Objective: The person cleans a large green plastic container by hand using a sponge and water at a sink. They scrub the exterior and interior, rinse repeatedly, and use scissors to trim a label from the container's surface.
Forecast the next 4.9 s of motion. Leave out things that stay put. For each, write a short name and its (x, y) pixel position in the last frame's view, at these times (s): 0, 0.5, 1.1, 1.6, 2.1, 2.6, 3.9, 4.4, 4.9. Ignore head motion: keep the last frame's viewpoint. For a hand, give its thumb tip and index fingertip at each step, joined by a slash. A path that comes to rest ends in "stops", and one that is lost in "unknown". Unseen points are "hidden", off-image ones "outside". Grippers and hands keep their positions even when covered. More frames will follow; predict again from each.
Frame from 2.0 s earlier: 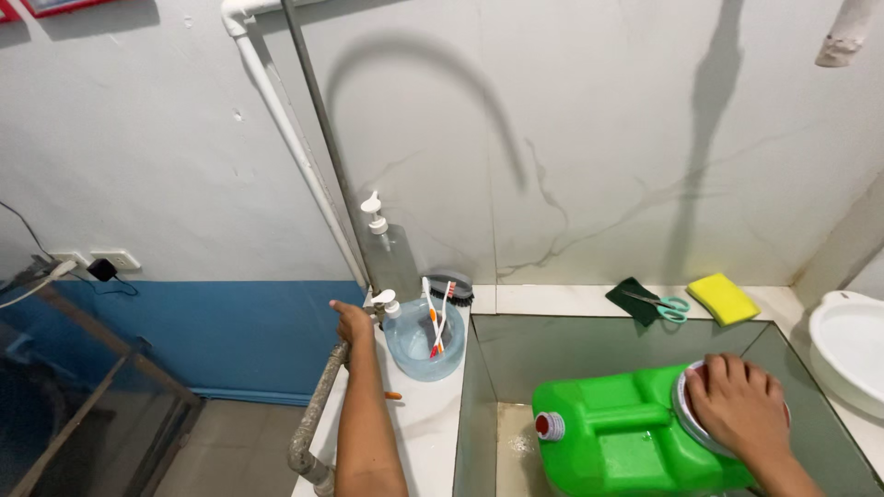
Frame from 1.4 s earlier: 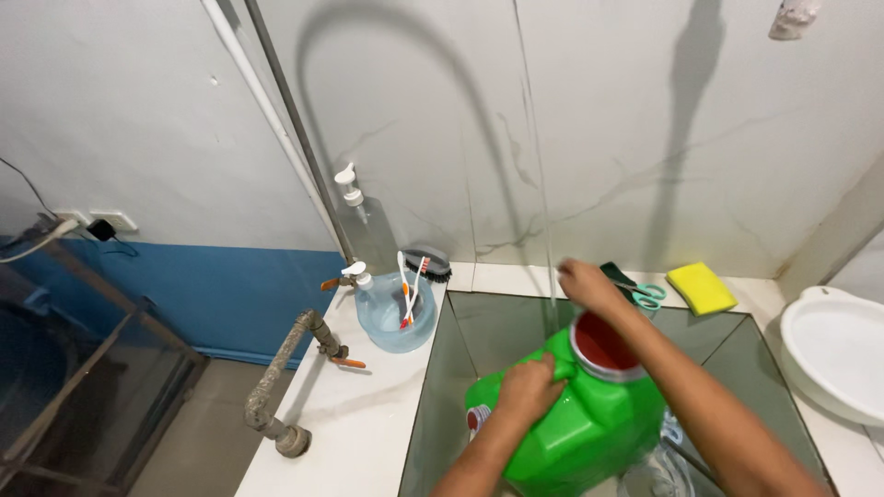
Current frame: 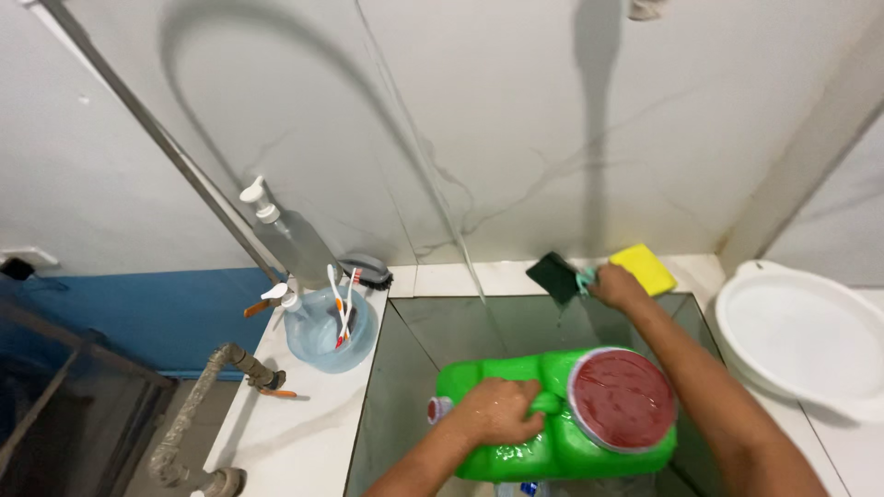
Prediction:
large green plastic container: (552, 417) (607, 494) outside outside (636, 493) outside outside outside (487, 488)
large red lid: (623, 399) outside outside outside outside outside outside outside outside
teal-handled scissors: (584, 280) (626, 420) (623, 469) (617, 474) (615, 478) outside (792, 488) outside (471, 475)
small white plastic cap seal: (441, 410) outside outside outside outside outside (450, 444) hidden hidden
white plastic lid seal strip: (576, 398) (721, 481) outside outside outside outside outside (633, 486) outside
left hand: (537, 420)/(525, 401) outside outside outside (533, 472)/(530, 477) outside/(520, 488) (433, 451)/(439, 441) outside outside
right hand: (586, 291)/(596, 285) (621, 441)/(622, 438) (614, 481)/(637, 475) (610, 482)/(630, 476) (606, 483)/(626, 474) outside (767, 484)/(773, 486) outside (461, 465)/(465, 464)

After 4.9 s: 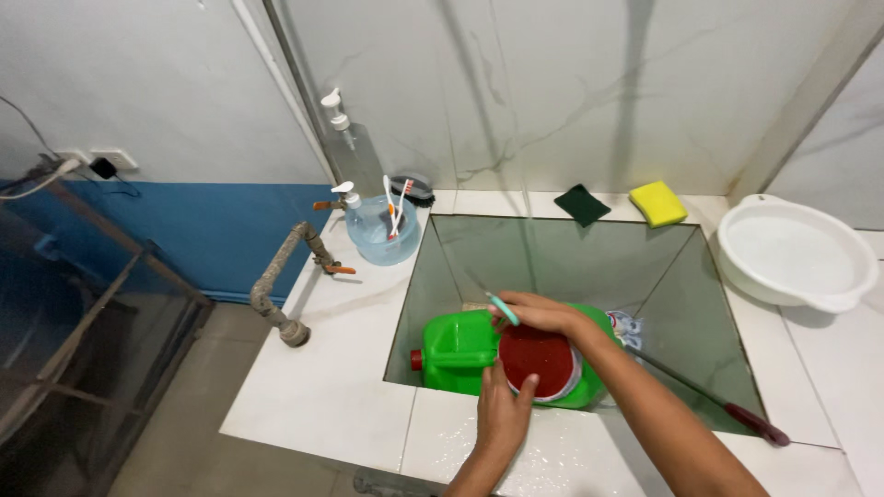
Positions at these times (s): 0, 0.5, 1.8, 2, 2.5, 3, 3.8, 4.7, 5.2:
large red lid: (536, 360) (518, 364) (511, 321) (529, 340) (587, 345) (549, 250) (528, 282) (605, 252) (368, 312)
teal-handled scissors: (501, 308) (568, 347) (514, 337) (565, 299) (591, 312) (691, 246) (769, 350) stops
yellow sponge: (658, 204) (658, 204) (658, 204) (658, 204) (658, 204) (658, 204) (652, 192) (624, 211) (751, 236)
white plastic lid seal strip: (570, 378) (542, 340) (487, 286) (524, 297) (589, 298) (623, 275) hidden hidden hidden
left hand: (529, 370)/(495, 350) (505, 346)/(486, 369) (489, 301)/(491, 289) (523, 320)/(521, 303) (594, 319)/(594, 296) (536, 272)/(522, 253) (534, 247)/(534, 257) (570, 226)/(593, 235) (399, 323)/(388, 317)
right hand: (490, 313)/(491, 320) (562, 343)/(555, 317) (511, 333)/(510, 361) (537, 314)/(548, 326) (608, 321)/(615, 307) (686, 246)/(703, 241) (636, 235)/(649, 205) (629, 216)/(629, 222) (737, 257)/(757, 231)

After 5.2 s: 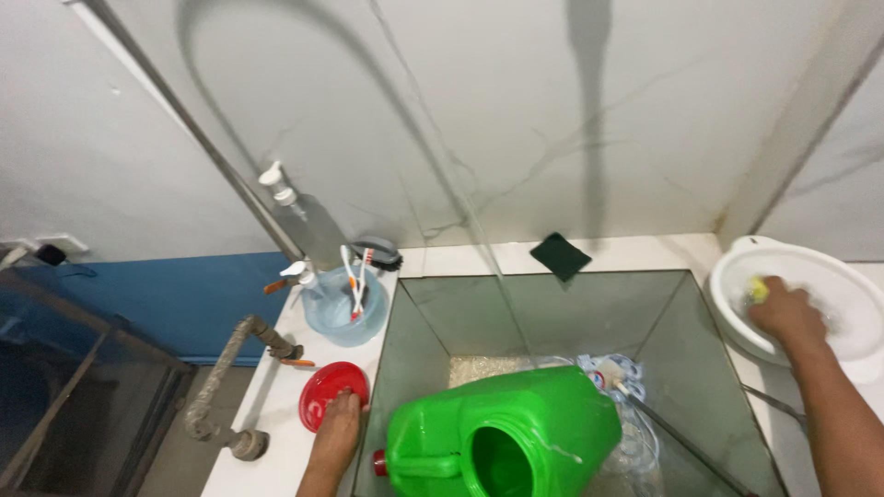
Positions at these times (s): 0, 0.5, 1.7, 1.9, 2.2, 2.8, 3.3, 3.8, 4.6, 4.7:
large green plastic container: (500, 435) (531, 400) (514, 379) (490, 398) (482, 415) (484, 408) (504, 413) (489, 413) (496, 407) (493, 403)
yellow sponge: (758, 290) (533, 307) (484, 381) (476, 392) (496, 336) (549, 382) (571, 340) (548, 381) (505, 312) (500, 295)
left hand: (368, 406)/(356, 399) (509, 398)/(486, 388) (478, 334)/(464, 351) (427, 350)/(418, 371) (407, 365)/(401, 388) (406, 365)/(401, 381) (455, 381)/(448, 388) (442, 360)/(426, 329) (471, 377)/(458, 349) (472, 384)/(461, 356)
right hand: (745, 312)/(764, 280) (540, 316)/(540, 308) (478, 379)/(473, 372) (481, 421)/(474, 399) (505, 351)/(501, 343) (534, 378)/(539, 372) (574, 331)/(565, 337) (540, 394)/(536, 390) (522, 315)/(514, 311) (528, 320)/(520, 313)

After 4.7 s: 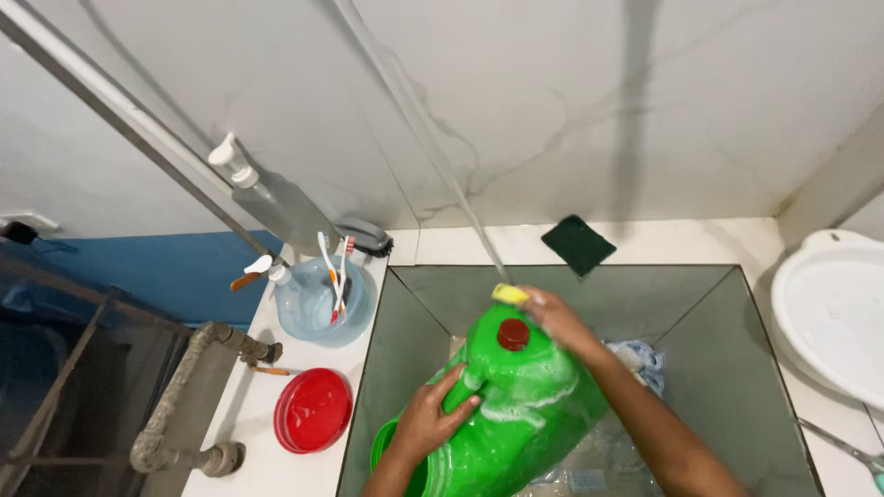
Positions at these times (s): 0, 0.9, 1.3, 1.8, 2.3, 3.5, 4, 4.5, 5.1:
large green plastic container: (504, 407) (487, 417) (481, 422) (491, 401) (465, 400) (433, 416) (459, 398) (518, 392) (542, 400)
yellow sponge: (510, 294) (518, 407) (565, 403) (639, 291) (672, 246) stops
dark green scouring pad: (577, 244) (577, 244) (577, 244) (577, 244) (569, 255) hidden (572, 265) (573, 247) (573, 247)
left hand: (472, 411)/(461, 375) (410, 369)/(407, 364) (408, 375)/(406, 371) (417, 390)/(414, 376) (414, 399)/(412, 365) (335, 445)/(340, 415) (400, 406)/(393, 391) (481, 316)/(478, 321) (487, 308)/(469, 315)
right hand: (542, 323)/(534, 313) (519, 413)/(527, 392) (549, 398)/(554, 393) (639, 313)/(652, 296) (566, 285)/(562, 252) (559, 327)/(521, 349) (586, 270)/(584, 258) (490, 259)/(487, 274) (486, 256)/(483, 262)

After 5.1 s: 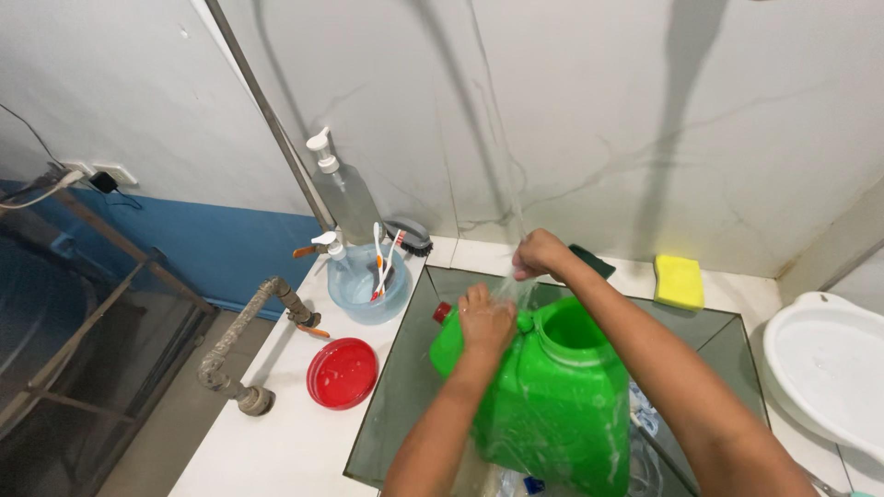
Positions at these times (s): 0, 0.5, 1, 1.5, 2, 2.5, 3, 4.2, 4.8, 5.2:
large green plastic container: (546, 393) (517, 393) (533, 384) (552, 387) (540, 385) (559, 424) (457, 384) (439, 383) (442, 378) (447, 387)
teal-handled scissors: (831, 481) (831, 481) (831, 481) (831, 481) (831, 481) outside (706, 429) (633, 442) (608, 365) (606, 352)
left hand: (510, 303)/(492, 308) (477, 347)/(463, 365) (490, 336)/(471, 330) (532, 319)/(507, 325) (517, 345)/(498, 339) (529, 396)/(518, 383) (346, 330)/(340, 316) (317, 314)/(307, 309) (318, 323)/(304, 321) (322, 331)/(311, 324)
right hand: (519, 257)/(515, 263) (521, 251)/(515, 257) (523, 249)/(519, 256) (532, 248)/(530, 253) (657, 337)/(663, 347) outside (701, 449)/(702, 424) (648, 468)/(665, 459) (596, 385)/(609, 374) (595, 375)/(612, 344)

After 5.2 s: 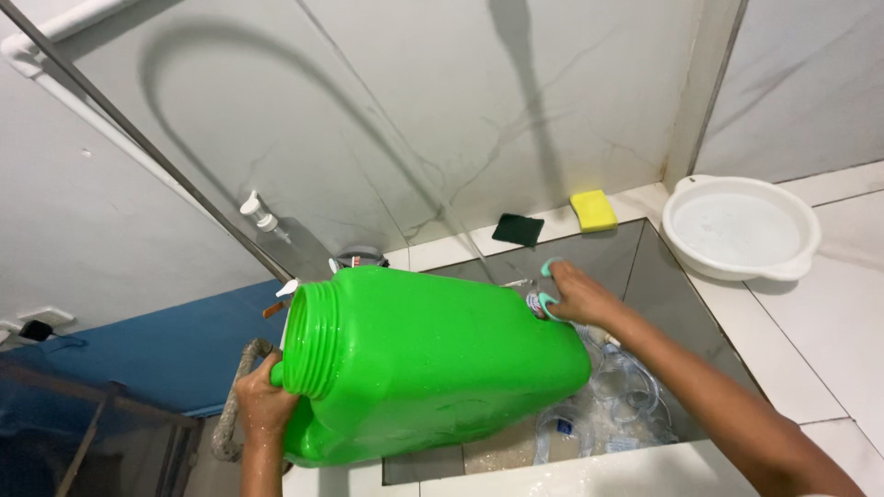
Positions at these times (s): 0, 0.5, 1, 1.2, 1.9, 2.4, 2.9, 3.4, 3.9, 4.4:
large green plastic container: (428, 366) (459, 372) (521, 354) (517, 347) (518, 336) (499, 324) (416, 290) (370, 287) (384, 300) (403, 330)
teal-handled scissors: (544, 287) (613, 304) (711, 312) (755, 316) (755, 316) hidden hidden hidden hidden hidden
left hand: (303, 363)/(291, 362) (361, 372)/(348, 364) (481, 330)/(468, 334) (484, 320)/(476, 335) (480, 294)/(464, 273) (464, 297)/(474, 309) (392, 374)/(414, 363) (294, 439)/(328, 404) (315, 421)/(348, 393) (302, 442)/(335, 416)
right hand: (542, 308)/(545, 278) (620, 318)/(633, 318) (635, 289)/(635, 281) (475, 236)/(476, 238) (452, 232)/(452, 236) (483, 301)/(451, 269) (379, 183)/(372, 154) (352, 155)/(366, 137) (354, 170)/(373, 153) (416, 196)/(419, 171)

